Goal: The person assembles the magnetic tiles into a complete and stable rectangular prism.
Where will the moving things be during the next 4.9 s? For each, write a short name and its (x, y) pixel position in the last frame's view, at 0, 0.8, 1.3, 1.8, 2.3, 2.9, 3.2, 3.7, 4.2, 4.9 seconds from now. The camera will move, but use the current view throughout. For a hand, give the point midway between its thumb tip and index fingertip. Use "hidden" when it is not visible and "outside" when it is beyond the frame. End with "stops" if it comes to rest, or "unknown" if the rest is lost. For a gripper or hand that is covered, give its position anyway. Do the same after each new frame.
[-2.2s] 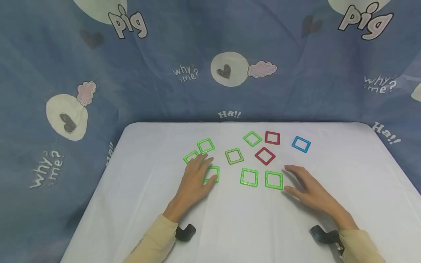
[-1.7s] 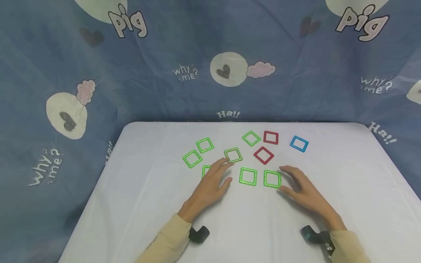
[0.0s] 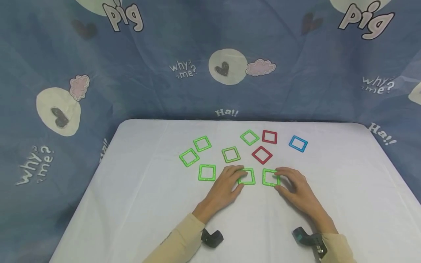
left hand: (239, 177) (239, 177) (239, 177) (239, 178) (239, 178) (231, 173) (217, 170) (209, 171) stops

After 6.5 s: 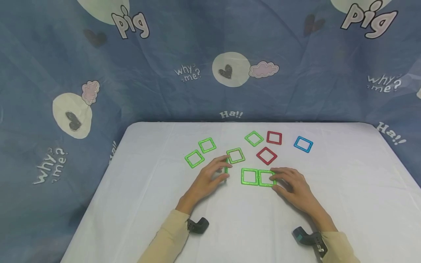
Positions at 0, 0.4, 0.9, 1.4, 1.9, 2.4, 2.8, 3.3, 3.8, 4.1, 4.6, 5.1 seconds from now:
green square magnetic tile: (227, 167) (229, 168) (230, 167) (234, 169) stops
left hand: (224, 170) (226, 171) (228, 171) (232, 173) (234, 173) (236, 173) (233, 170) (232, 173) (233, 175) stops
right hand: (264, 183) (264, 182) (264, 182) (264, 182) (264, 182) (264, 182) (263, 182) (261, 182) (261, 182) (264, 180) (276, 173) (288, 161)

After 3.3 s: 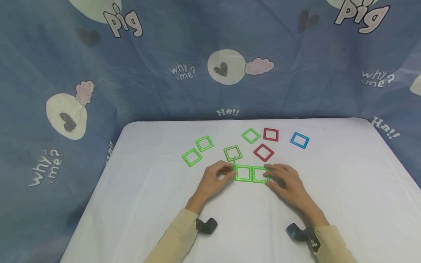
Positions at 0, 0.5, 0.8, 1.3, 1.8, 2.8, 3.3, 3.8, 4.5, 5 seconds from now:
right hand: (258, 179) (258, 179) (261, 177) (273, 170) (284, 157) (295, 144) (296, 146) (296, 145) (303, 144) (298, 142)

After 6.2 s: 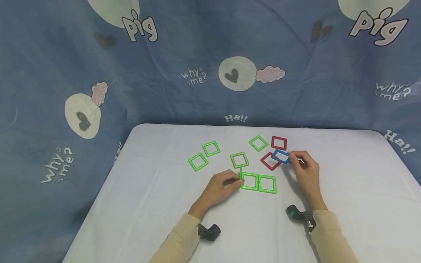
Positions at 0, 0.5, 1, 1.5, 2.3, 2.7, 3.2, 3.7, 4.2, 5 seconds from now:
blue square magnetic tile: (281, 156) (272, 158) (266, 160) (262, 162) (256, 165) (254, 167) stops
right hand: (283, 154) (274, 157) (268, 159) (263, 160) (256, 162) (254, 164) (252, 164) stops

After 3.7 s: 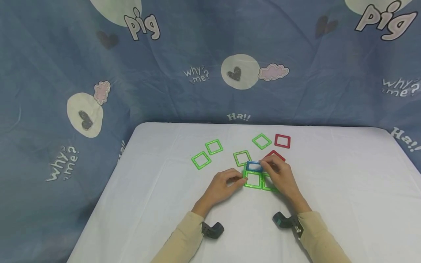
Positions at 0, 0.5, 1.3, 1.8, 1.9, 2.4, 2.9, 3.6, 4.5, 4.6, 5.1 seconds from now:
right hand: (254, 163) (253, 164) (253, 164) (253, 163) (253, 163) (255, 162) (266, 157) (268, 161) (268, 162) (268, 162) (272, 158)

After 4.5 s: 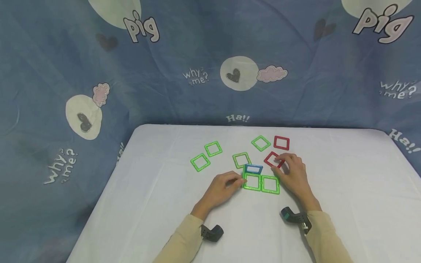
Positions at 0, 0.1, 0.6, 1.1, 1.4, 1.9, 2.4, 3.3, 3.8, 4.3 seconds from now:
red and green square magnetic tile: (274, 160) (274, 160) (275, 158) (276, 159) (277, 159) (278, 159) (277, 160) (275, 166) (274, 167) (274, 169)
right hand: (267, 164) (268, 163) (271, 159) (274, 158) (276, 157) (278, 157) (278, 157) (276, 161) stops

